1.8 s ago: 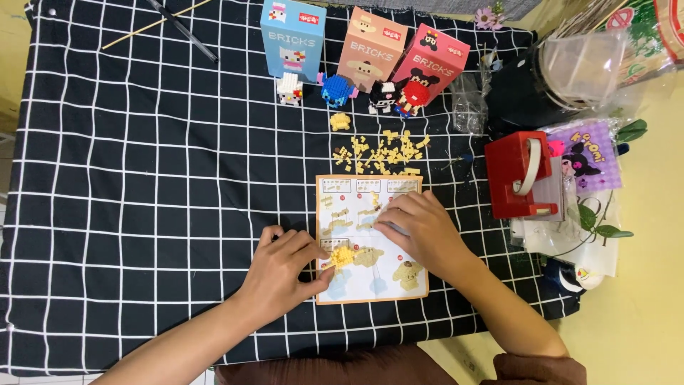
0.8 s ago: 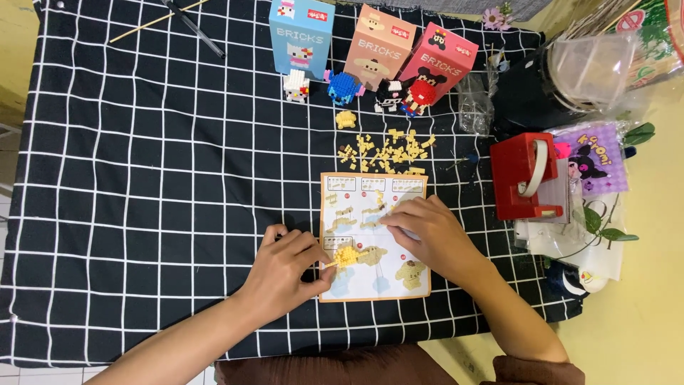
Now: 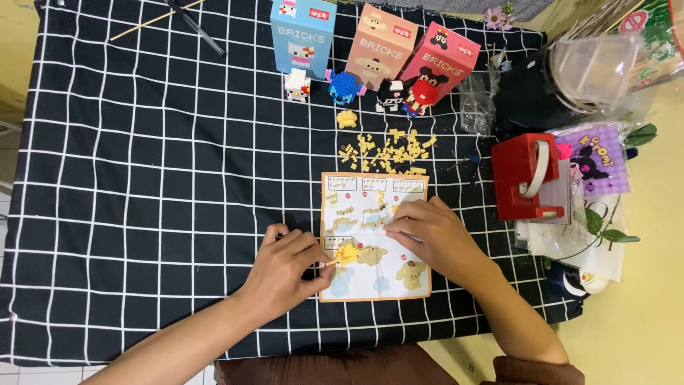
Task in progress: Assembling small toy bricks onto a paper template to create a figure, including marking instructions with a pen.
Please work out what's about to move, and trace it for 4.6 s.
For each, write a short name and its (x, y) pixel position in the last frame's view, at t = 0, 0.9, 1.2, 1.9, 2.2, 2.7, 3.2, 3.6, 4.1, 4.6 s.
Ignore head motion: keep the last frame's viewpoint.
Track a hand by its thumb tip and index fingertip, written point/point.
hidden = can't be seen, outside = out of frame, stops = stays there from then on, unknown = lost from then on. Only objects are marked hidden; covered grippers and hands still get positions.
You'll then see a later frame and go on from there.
left hand: (333, 264)/(327, 260) (340, 266)/(334, 249) (339, 266)/(335, 249) (341, 266)/(334, 248) (340, 265)/(335, 248) (340, 265)/(334, 250) (334, 261)/(330, 242) (332, 263)/(329, 242) (336, 268)/(335, 251) (337, 272)/(337, 246)
right hand: (391, 238)/(385, 232) (352, 267)/(354, 269) (353, 268)/(354, 272) (349, 264)/(352, 264) (351, 261)/(352, 262) (353, 265)/(350, 263) (371, 239)/(368, 232) (396, 216)/(393, 212) (396, 216)/(392, 214) (401, 226)/(390, 212)

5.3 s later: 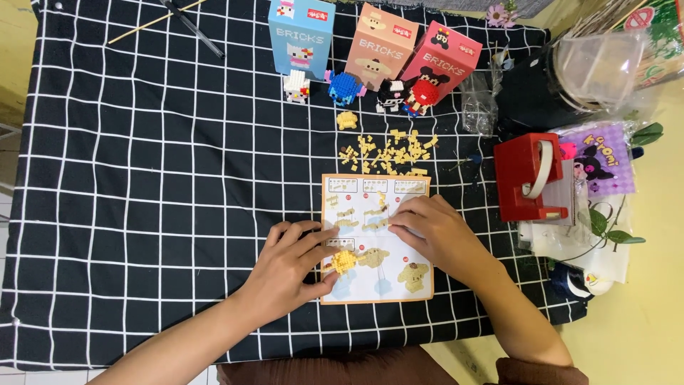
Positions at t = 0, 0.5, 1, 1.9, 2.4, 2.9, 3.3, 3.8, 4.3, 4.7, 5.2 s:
right hand: (394, 232)/(392, 225) (405, 226)/(397, 218) (404, 216)/(398, 205) (364, 277)/(358, 271) (347, 264)/(328, 258) (346, 268)/(333, 267) (345, 271)/(339, 272) (349, 267)/(347, 267) (358, 267)/(358, 267) (358, 270)/(357, 273) (363, 268)/(359, 271)

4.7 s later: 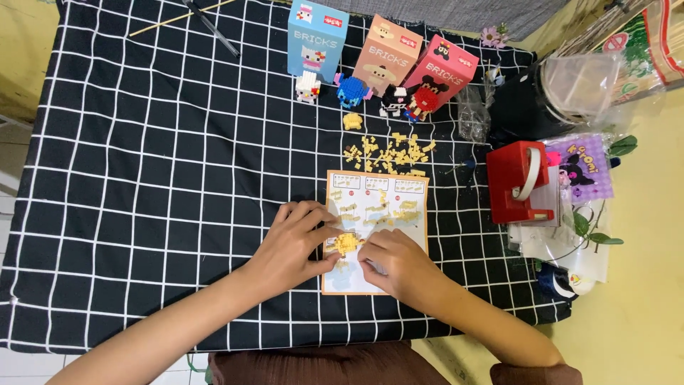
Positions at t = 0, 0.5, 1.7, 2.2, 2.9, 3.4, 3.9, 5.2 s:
partly built yellow brick figure: (346, 243) (353, 240) (349, 238) (347, 238) (342, 242) (348, 241) (354, 239) (358, 235)
right hand: (360, 260)/(360, 263) (366, 258)/(363, 261) (358, 249)/(358, 251) (351, 249)/(360, 253) (352, 244)/(359, 248) (361, 243)/(362, 245) (375, 248)/(369, 233) (375, 239)/(376, 240)

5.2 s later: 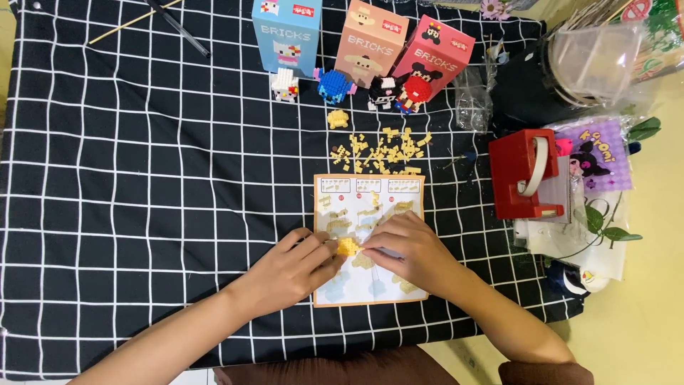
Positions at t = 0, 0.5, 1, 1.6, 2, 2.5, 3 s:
left hand: (331, 264)/(335, 262) (331, 262)/(342, 253) (335, 263)/(336, 250) stops
right hand: (366, 249)/(366, 251) (381, 246)/(377, 230) (386, 234)/(380, 226) (386, 235)/(378, 229) (386, 235)/(377, 225) (392, 234)/(382, 222) (373, 264)/(367, 253)

